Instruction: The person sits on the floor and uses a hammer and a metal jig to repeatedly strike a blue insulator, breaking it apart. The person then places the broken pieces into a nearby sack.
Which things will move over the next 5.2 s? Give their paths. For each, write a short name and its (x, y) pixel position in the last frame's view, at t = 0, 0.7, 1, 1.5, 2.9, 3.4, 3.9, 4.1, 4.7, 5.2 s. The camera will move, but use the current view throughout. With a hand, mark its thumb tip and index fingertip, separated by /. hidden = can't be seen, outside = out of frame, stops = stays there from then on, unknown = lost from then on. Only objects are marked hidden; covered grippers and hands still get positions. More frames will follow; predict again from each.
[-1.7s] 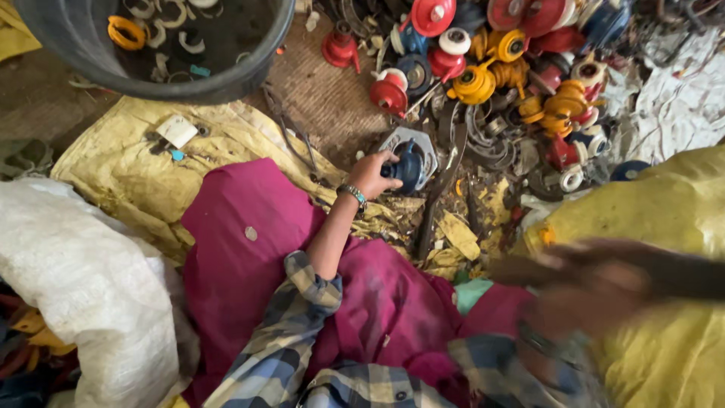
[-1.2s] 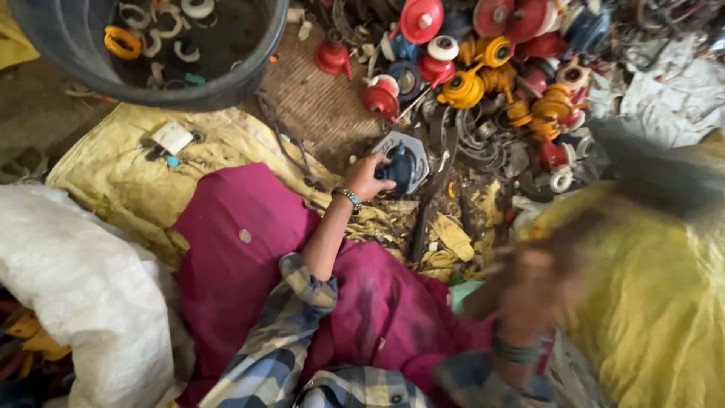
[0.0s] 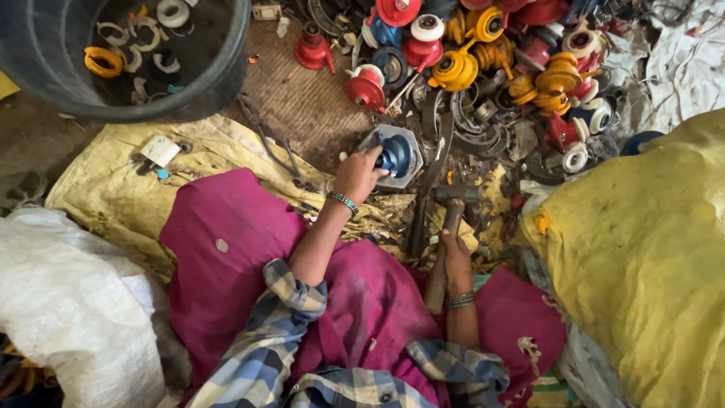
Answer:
wooden-handled hammer: (451, 230) (453, 229) (455, 227) (452, 229) (454, 227) (453, 219) (457, 215) (584, 223) (583, 227) (457, 220)
blue insulator: (393, 156) (377, 164) (379, 166) (388, 170) (396, 169) (396, 168) (407, 164) (409, 166) (409, 173) (406, 162)
left hand: (386, 173)/(380, 150) (366, 142)/(352, 160) (369, 144)/(359, 151) (380, 150)/(375, 158) (401, 171)/(390, 155) (397, 166)/(391, 149) (409, 164)/(402, 150) (411, 167)/(400, 154) (412, 172)/(403, 157) (408, 163)/(397, 151)
right hand: (448, 231)/(440, 237) (450, 229)/(443, 237) (451, 228)/(443, 235) (450, 229)/(441, 236) (448, 229)/(444, 233) (436, 242)/(447, 230) (437, 245)/(453, 225) (514, 252)/(550, 240) (532, 253)/(570, 248) (445, 251)/(459, 238)

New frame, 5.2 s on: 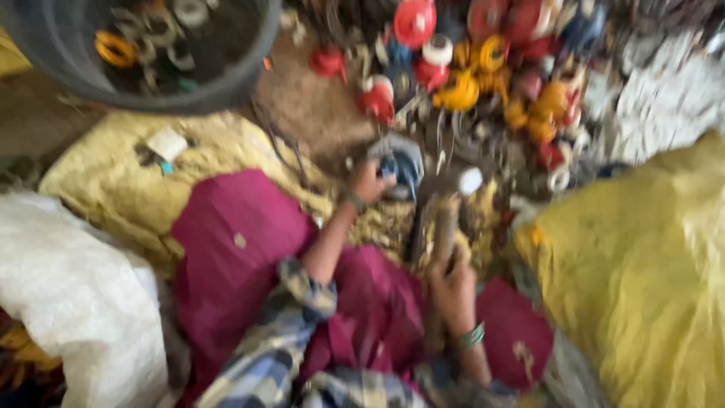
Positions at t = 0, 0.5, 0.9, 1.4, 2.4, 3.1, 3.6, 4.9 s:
wooden-handled hammer: (446, 232) (477, 224) (446, 247) (440, 245) (450, 238) (519, 222) (462, 216) (452, 212)
blue insulator: (398, 173) (395, 162) (394, 170) (386, 168) (372, 161) (391, 164) (379, 156) (402, 167)
left hand: (400, 175)/(390, 163) (383, 162)/(370, 147) (420, 194)/(392, 193) (405, 193)/(388, 197) (364, 169)/(361, 184) (379, 179)/(374, 188) (376, 171)/(369, 180) (393, 180)/(387, 185)
right hand: (434, 261)/(447, 249) (453, 244)/(467, 234) (436, 252)/(438, 251) (427, 246)/(430, 248) (436, 240)/(437, 240) (477, 243)/(506, 232) (443, 242)/(462, 227) (441, 230)/(458, 215)

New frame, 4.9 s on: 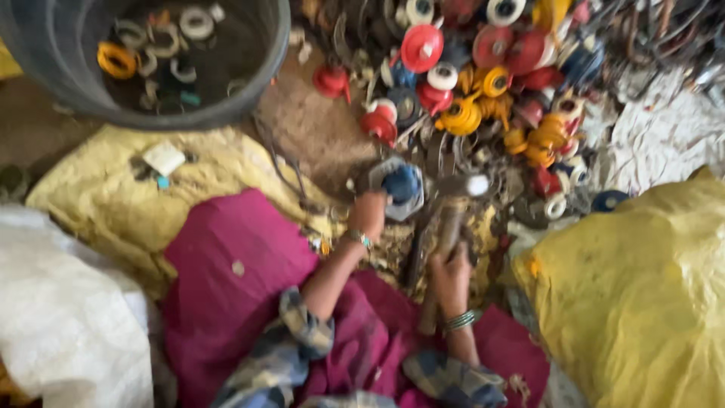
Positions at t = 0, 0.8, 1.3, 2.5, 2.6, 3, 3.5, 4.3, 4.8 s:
wooden-handled hammer: (449, 232) (444, 233) (532, 240) (534, 246) (623, 275) (436, 228) (585, 285) (439, 230) (637, 304)
blue insulator: (400, 184) (398, 185) (389, 176) (391, 175) (391, 176) (393, 178) (390, 178) stops
left hand: (390, 196)/(384, 201) (386, 195)/(382, 200) (381, 190)/(372, 198) (381, 189)/(373, 197) (382, 191)/(373, 199) (381, 190)/(376, 194) (372, 194)/(368, 199) (369, 196)/(367, 202) (374, 189)/(366, 196)
right hand: (437, 250)/(454, 235) (428, 250)/(445, 238) (486, 256)/(513, 254) (490, 272)/(509, 258) (534, 283)/(562, 268) (421, 252)/(437, 240) (492, 267)/(508, 257) (431, 245)/(448, 232) (568, 286)/(618, 284)

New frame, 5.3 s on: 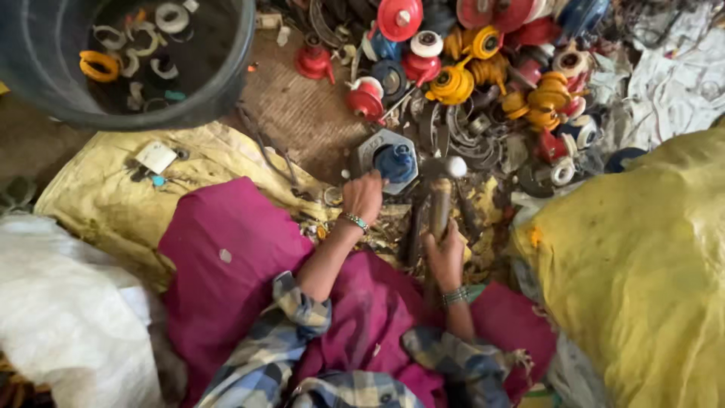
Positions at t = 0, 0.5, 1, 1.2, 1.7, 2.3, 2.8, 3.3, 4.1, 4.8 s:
wooden-handled hammer: (439, 215) (458, 225) (466, 214) stops
blue insulator: (395, 162) (399, 165) (405, 200) (405, 215) (407, 216) (398, 211) (402, 219) (405, 220) (362, 165) (412, 221)
left hand: (384, 178)/(377, 181) (393, 179)/(381, 179) (379, 171)/(373, 193) (384, 181)/(377, 203) (414, 240)/(413, 188) (412, 234)/(392, 198) (413, 239)/(396, 209) (410, 248)/(404, 193) (371, 191)/(349, 166) (401, 244)/(397, 212)
right hand: (429, 230)/(445, 213) (447, 227)/(449, 227) (415, 226)/(437, 197) (413, 230)/(423, 205) (425, 234)/(408, 228) (427, 225)/(406, 214) (422, 234)/(412, 212) (421, 237)/(419, 210) (445, 216)/(464, 203) (414, 220)/(415, 204)

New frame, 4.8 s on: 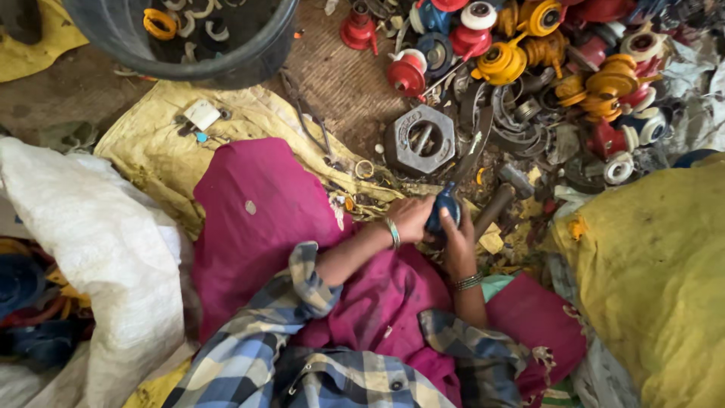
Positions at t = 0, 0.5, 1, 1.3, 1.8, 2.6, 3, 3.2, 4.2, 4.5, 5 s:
blue insulator: (444, 212) (454, 210) (464, 211) (463, 208) (465, 197) (488, 206) (480, 207) (475, 208) (460, 215) (459, 216) (461, 199)
metal pliers: (304, 109) (304, 109) (304, 109) (308, 104) (296, 104) (423, 153) (429, 195) (428, 198) (420, 200) (425, 203) (416, 197)
left hand: (430, 234)/(430, 201) (322, 87)/(315, 75) (331, 118)/(313, 100) (321, 105)/(310, 97) (316, 61)/(317, 75) (389, 161)/(400, 156) (393, 215)/(397, 200) (391, 218)/(395, 203) (390, 203)/(388, 197) (388, 204)/(393, 191) (385, 196)/(376, 190)
right hand: (447, 210)/(449, 194) (466, 205)/(462, 195) (501, 212)/(467, 195) (499, 210)/(463, 191) (497, 200)/(470, 181) (523, 221)/(488, 194) (511, 217)/(479, 199) (502, 215)/(475, 199) (476, 214)/(472, 202) (478, 213)/(468, 204) (491, 212)/(473, 200)

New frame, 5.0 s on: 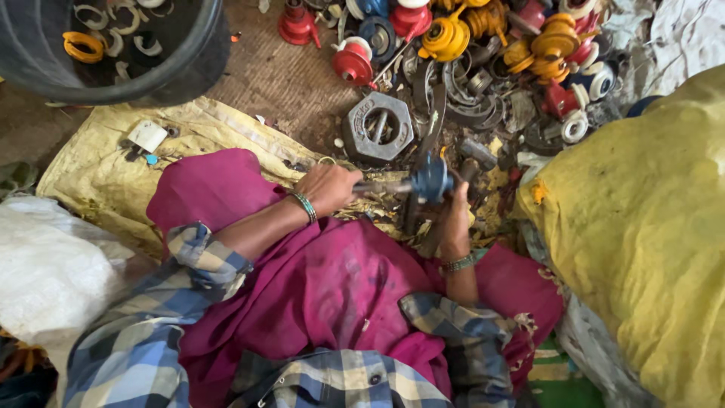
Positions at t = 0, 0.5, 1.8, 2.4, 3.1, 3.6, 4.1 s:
wooden-handled hammer: (463, 181) (463, 181) (544, 93) outside (671, 101) (464, 184) (440, 180)
blue insulator: (431, 180) (394, 93) (404, 96) (397, 90) (403, 83) stops
metal pliers: (374, 186) (352, 116) (370, 121) (366, 117) (356, 120) (364, 105) (368, 98)
left hand: (357, 188)/(347, 184) (344, 132)/(330, 130) (351, 127)/(348, 128) (345, 121)/(344, 123) (341, 116)/(340, 119) (365, 113)/(355, 126) (364, 103)/(371, 105)
right hand: (462, 188)/(445, 179) (446, 209)/(437, 211) (498, 145)/(520, 141) (656, 116)/outside (586, 142)/(663, 123) (467, 203)/(468, 197) (435, 135)/(458, 103)

